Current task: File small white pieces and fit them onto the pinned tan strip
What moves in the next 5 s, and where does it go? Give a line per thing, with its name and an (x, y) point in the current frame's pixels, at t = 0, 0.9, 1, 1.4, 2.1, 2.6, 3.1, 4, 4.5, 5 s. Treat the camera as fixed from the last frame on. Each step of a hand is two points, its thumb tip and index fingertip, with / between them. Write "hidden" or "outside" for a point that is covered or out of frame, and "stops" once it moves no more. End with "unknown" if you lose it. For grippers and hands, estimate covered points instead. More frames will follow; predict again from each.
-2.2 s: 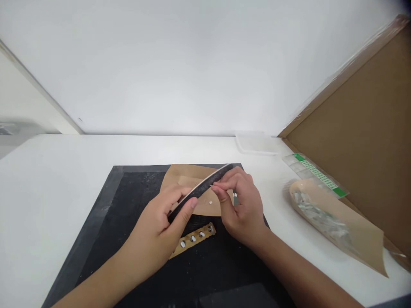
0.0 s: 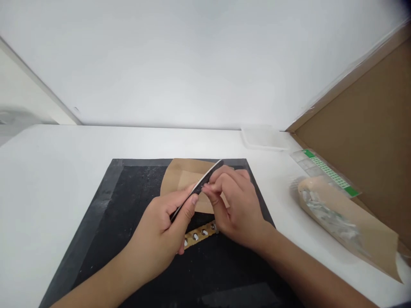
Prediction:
black curved nail file: (198, 188) (197, 182) (197, 182) (193, 178) (188, 172) (183, 172) (195, 176) (190, 172) (190, 171) (198, 181)
translucent artificial nail tip: (204, 187) (212, 181) (210, 184) (217, 179) (210, 199) (208, 200) (206, 201) (218, 196) (213, 194) (207, 198)
left hand: (201, 198)/(202, 212) (197, 195)/(206, 185) (196, 195)/(206, 184) (192, 192)/(195, 168) (203, 203)/(211, 196) (199, 199)/(208, 201) (194, 205)/(204, 207) (192, 197)/(196, 196) (189, 195)/(203, 171) (196, 199)/(204, 177)
right hand: (212, 179)/(220, 192) (215, 182)/(217, 184) (213, 184)/(215, 186) (219, 180)/(220, 186) (209, 196)/(215, 206) (207, 202)/(210, 206) (209, 202)/(209, 206) (223, 198)/(226, 194) (217, 199)/(218, 198) (212, 204)/(212, 203)

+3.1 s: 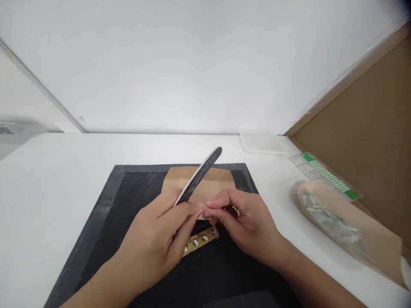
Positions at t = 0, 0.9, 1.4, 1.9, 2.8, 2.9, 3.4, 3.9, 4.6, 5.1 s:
black curved nail file: (194, 182) (189, 179) (189, 178) (197, 188) (183, 179) (188, 184) (205, 195) (203, 195) (199, 195) (198, 194)
translucent artificial nail tip: (204, 207) (216, 202) (212, 200) (205, 204) (220, 193) (214, 199) (203, 203) (206, 199) (202, 195) (203, 192)
left hand: (193, 212)/(203, 213) (191, 204)/(195, 202) (188, 201)/(202, 178) (195, 205)/(203, 184) (183, 192)/(187, 180) (187, 194)/(191, 182) (203, 209)/(214, 201) (197, 209)/(207, 206) (193, 209)/(200, 215) (191, 208)/(194, 223)
right hand: (207, 208)/(208, 212) (220, 204)/(224, 200) (215, 205)/(216, 205) (210, 210)/(209, 209) (222, 198)/(224, 193) (218, 200)/(219, 197) (208, 204)/(207, 207) (210, 198)/(210, 204) (207, 193)/(208, 200) (207, 190)/(210, 199)

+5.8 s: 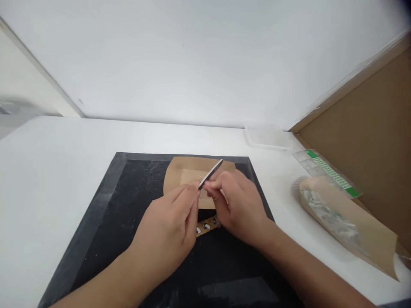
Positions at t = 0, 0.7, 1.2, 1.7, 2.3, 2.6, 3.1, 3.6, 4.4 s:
black curved nail file: (203, 182) (204, 181) (202, 179) (199, 177) (201, 178) (186, 171) (149, 156) (159, 160) (160, 164)
translucent artificial nail tip: (205, 184) (208, 178) (210, 172) (218, 170) (222, 171) (220, 174) (222, 176) (216, 183) (209, 204)
left hand: (197, 197)/(200, 207) (196, 197)/(201, 203) (194, 198)/(201, 202) (192, 192)/(199, 199) (193, 191)/(199, 199) (182, 180)/(186, 157) (153, 160)/(151, 152) (163, 166)/(156, 168) (202, 204)/(218, 200)
right hand: (212, 180)/(214, 191) (211, 178)/(214, 188) (209, 178)/(214, 190) (221, 171)/(222, 177) (222, 171)/(223, 174) (222, 175)/(223, 177) (224, 177)/(227, 179) (217, 185)/(221, 187) (211, 204)/(212, 208)

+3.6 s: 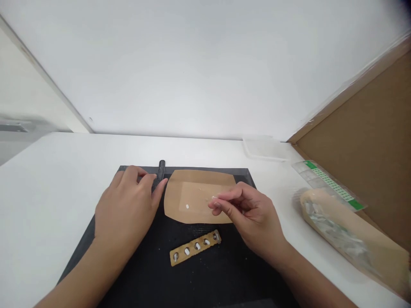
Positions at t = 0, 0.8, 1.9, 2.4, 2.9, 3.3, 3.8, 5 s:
translucent artificial nail tip: (214, 198) (208, 219) (204, 221) (213, 210) (220, 203) (221, 200) (222, 199) (215, 204)
left hand: (164, 181)/(157, 182) (200, 220)/(216, 216) (192, 219)/(200, 220) (189, 204)/(194, 206) (187, 199)/(193, 199) (188, 198)/(190, 201) (186, 195)/(186, 201) (179, 200)/(204, 182)
right hand: (215, 200)/(219, 202) (210, 220)/(210, 224) (207, 223)/(209, 227) (216, 212)/(219, 214) (222, 204)/(231, 205) (222, 200)/(231, 203) (223, 198)/(232, 201) (218, 207)/(220, 209)

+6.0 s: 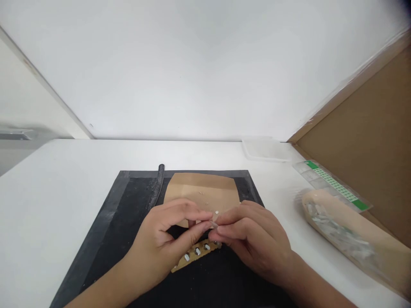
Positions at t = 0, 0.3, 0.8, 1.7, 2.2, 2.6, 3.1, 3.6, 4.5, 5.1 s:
translucent artificial nail tip: (214, 225) (215, 228) (215, 232) (183, 261) (172, 267) (171, 266) (170, 265) (171, 269) (171, 267) (172, 265)
left hand: (207, 223)/(216, 221) (211, 231)/(216, 224) (209, 232)/(198, 220) (159, 187)/(167, 200) (152, 190)/(166, 199) (151, 190)/(164, 199) (151, 190)/(165, 199) (150, 189)/(165, 199) (146, 189)/(162, 198) (157, 190)/(165, 198)
right hand: (213, 234)/(224, 236) (215, 238)/(220, 245) (207, 242)/(220, 227) (175, 282)/(182, 250) (163, 280)/(174, 258) (163, 278)/(176, 256) (158, 287)/(175, 256) (162, 292)/(172, 261) (173, 269)/(185, 285) (175, 266)/(185, 277)

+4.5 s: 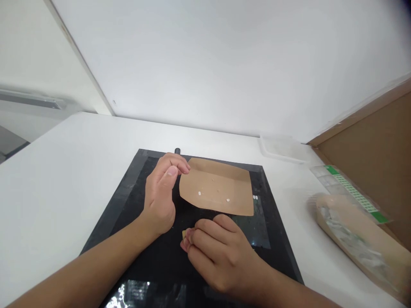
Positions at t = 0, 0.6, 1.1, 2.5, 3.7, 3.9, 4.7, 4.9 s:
small white putty piece: hidden hidden (201, 235) (205, 235) (231, 219) (231, 220) (236, 226) (238, 227)
left hand: (175, 165)/(187, 175) (183, 168)/(189, 177) (193, 174)/(205, 175) (195, 184)/(204, 185) (222, 217)/(231, 217) (222, 217)/(231, 219) (222, 220)/(232, 225) (224, 223)/(234, 227)
right hand: (189, 241)/(199, 256) (190, 238)/(198, 249) (187, 249)/(190, 241) (203, 230)/(205, 231) (229, 215)/(226, 216) (229, 218)/(228, 222) (235, 224)/(232, 234) (239, 226)/(238, 246)

